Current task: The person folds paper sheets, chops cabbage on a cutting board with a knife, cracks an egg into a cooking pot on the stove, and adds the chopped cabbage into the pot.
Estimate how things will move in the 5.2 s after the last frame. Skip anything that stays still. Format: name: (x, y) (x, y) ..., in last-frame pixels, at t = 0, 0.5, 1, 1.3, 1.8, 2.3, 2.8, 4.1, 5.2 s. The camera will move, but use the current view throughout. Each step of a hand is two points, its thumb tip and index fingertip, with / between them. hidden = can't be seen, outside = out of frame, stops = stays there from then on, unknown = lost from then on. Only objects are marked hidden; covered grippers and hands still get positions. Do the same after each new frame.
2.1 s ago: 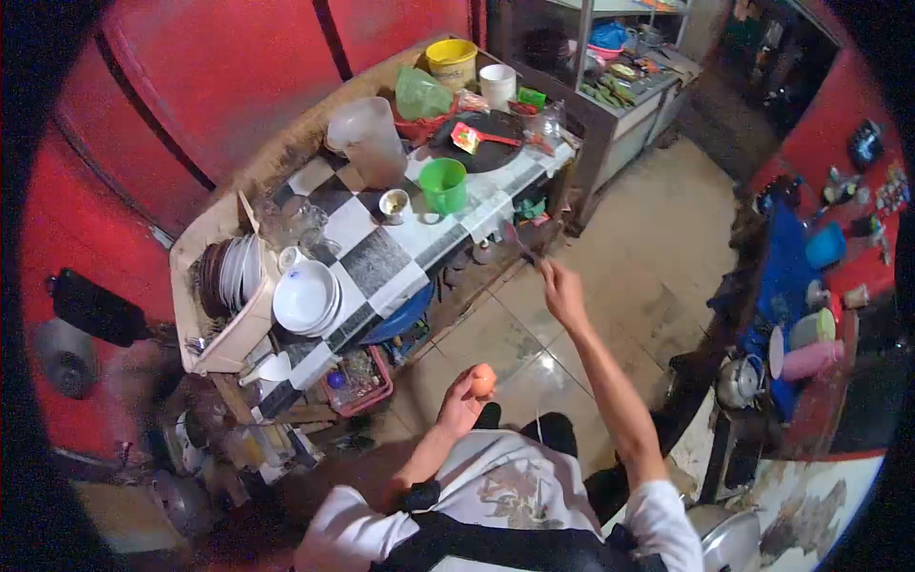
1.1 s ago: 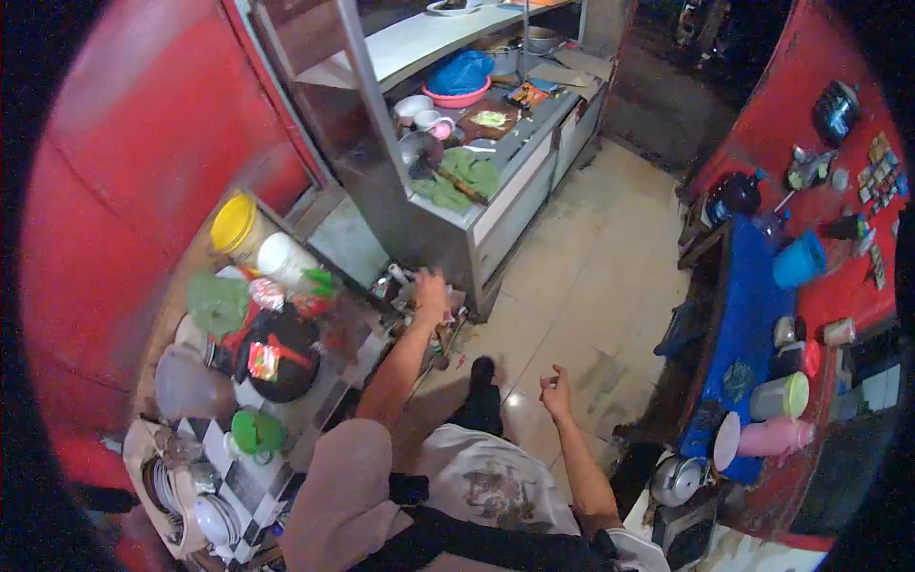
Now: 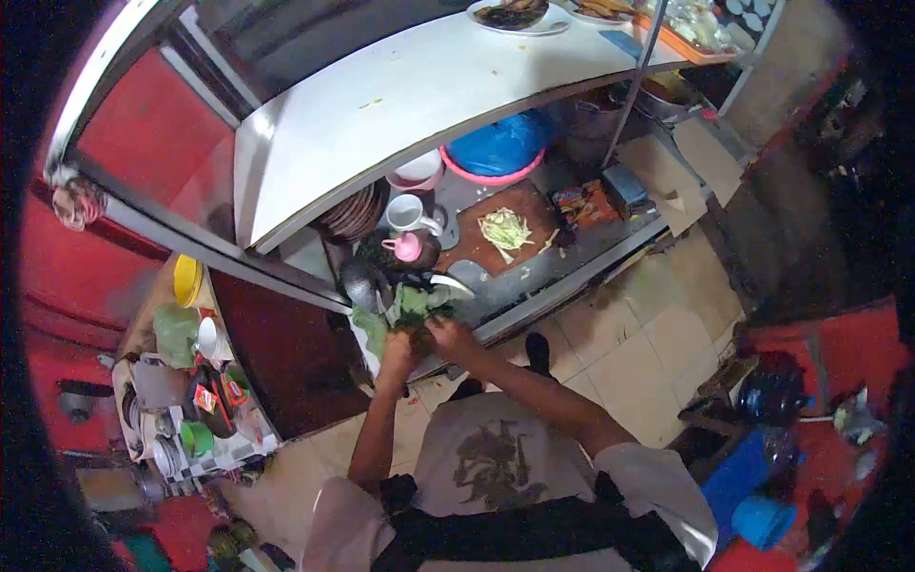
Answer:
black and orange noodle packet: (585, 204) (585, 204) (585, 204) (576, 199) (472, 306) (459, 313) (467, 316) (503, 364) (449, 309)
left hand: (421, 349)/(419, 330) (413, 348)/(414, 332) (414, 349)/(416, 336) (457, 320)/(450, 301) (448, 302)/(456, 298) (465, 324)/(455, 306) (472, 330)/(463, 311) (476, 378)/(464, 372) (409, 300)/(430, 287)
right hand: (432, 333)/(431, 321) (432, 331)/(430, 327) (553, 245)/(544, 202) (579, 220)/(570, 188) (488, 281)/(489, 256) (467, 318)/(466, 306) (472, 312)/(476, 304) (539, 370)/(537, 361) (482, 314)/(475, 302)

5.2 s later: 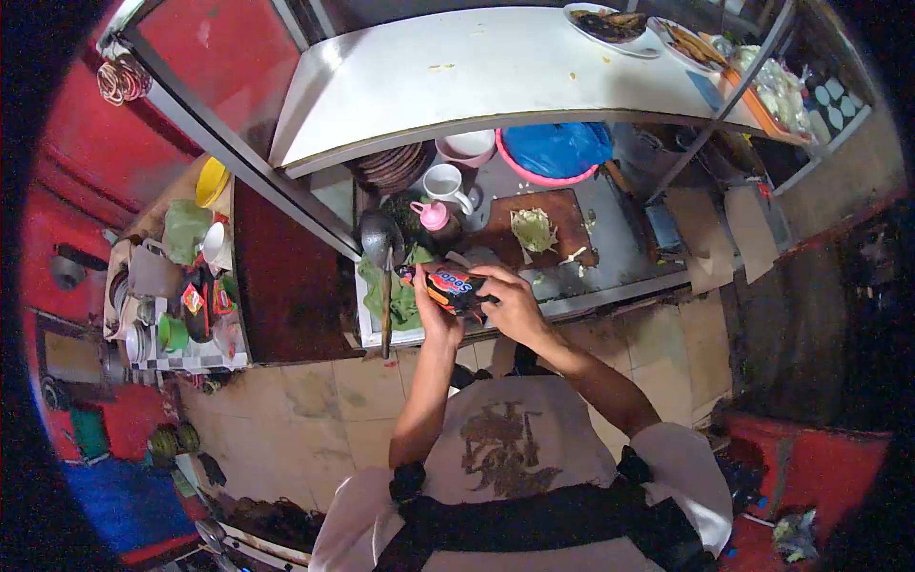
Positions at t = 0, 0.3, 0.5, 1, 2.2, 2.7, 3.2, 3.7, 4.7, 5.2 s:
black and orange noodle packet: (453, 289) (452, 280) (451, 280) (447, 288) (500, 299) (521, 287) (619, 223) stops
clear yellowish seasoning sachet: hidden (570, 262) (610, 239) (607, 239) (607, 239) (607, 239) hidden hidden hidden hidden
chopped cabbage: (533, 230) (533, 230) (533, 230) (533, 230) (533, 230) (533, 230) (533, 230) (528, 233) (589, 217) (581, 243)
left hand: (417, 268)/(442, 262) (405, 271)/(437, 261) (403, 272)/(440, 263) (408, 274)/(442, 269) (476, 285)/(494, 278) (487, 269)/(522, 270) (523, 309)/(537, 307) (502, 335)/(512, 330) (574, 242)/(564, 221) (535, 227)/(537, 223)
right hand: (483, 305)/(480, 291) (579, 254)/(576, 249) (618, 238)/(620, 234) (480, 304)/(479, 289) (517, 325)/(522, 289) (580, 297)/(598, 242) (631, 250)/(624, 225) (516, 246)/(515, 228) (603, 188)/(600, 197) (592, 213)/(590, 223)

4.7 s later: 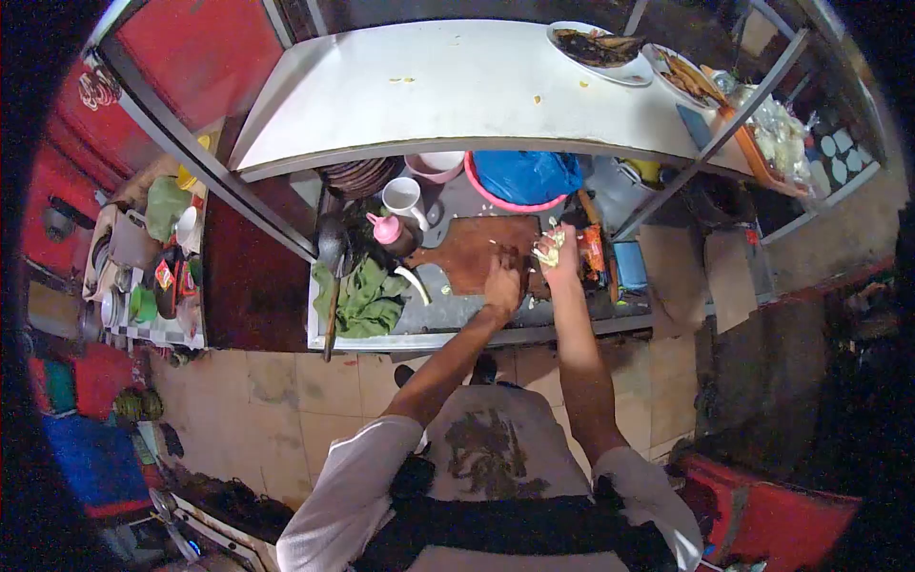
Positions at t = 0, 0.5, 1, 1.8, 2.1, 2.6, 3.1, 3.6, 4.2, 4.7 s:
chopped cabbage: (550, 247) (538, 273) (404, 356) (207, 408) (162, 433) (160, 512) (187, 550) (188, 548) (188, 548) hidden
left hand: (527, 272)/(521, 250) (488, 252)/(490, 249) (298, 414)/(293, 406) (179, 501)/(177, 499) (164, 504)/(164, 505) (169, 538)/(169, 537) (172, 560)/(176, 563) (161, 552)/(165, 553) (164, 528)/(167, 529) (199, 479)/(202, 476)
right hand: (565, 221)/(559, 230) (549, 246)/(544, 256) (364, 345)/(366, 358) (178, 417)/(181, 422) (138, 444)/(143, 448) (146, 523)/(147, 521) (167, 560)/(170, 556) (169, 541)/(170, 543) (189, 512)/(187, 507) (232, 508)/(235, 508)

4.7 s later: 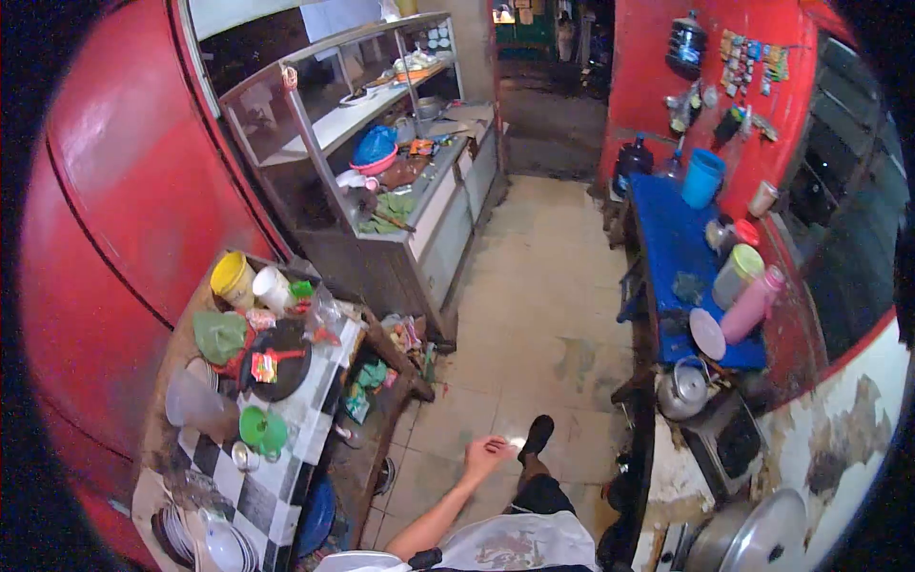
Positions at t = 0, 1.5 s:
black and orange noodle packet: (420, 147) (412, 119)
left hand: (510, 448)/(505, 443) (428, 163)/(426, 167)
right hand: (587, 513)/(589, 516) (426, 152)/(434, 152)

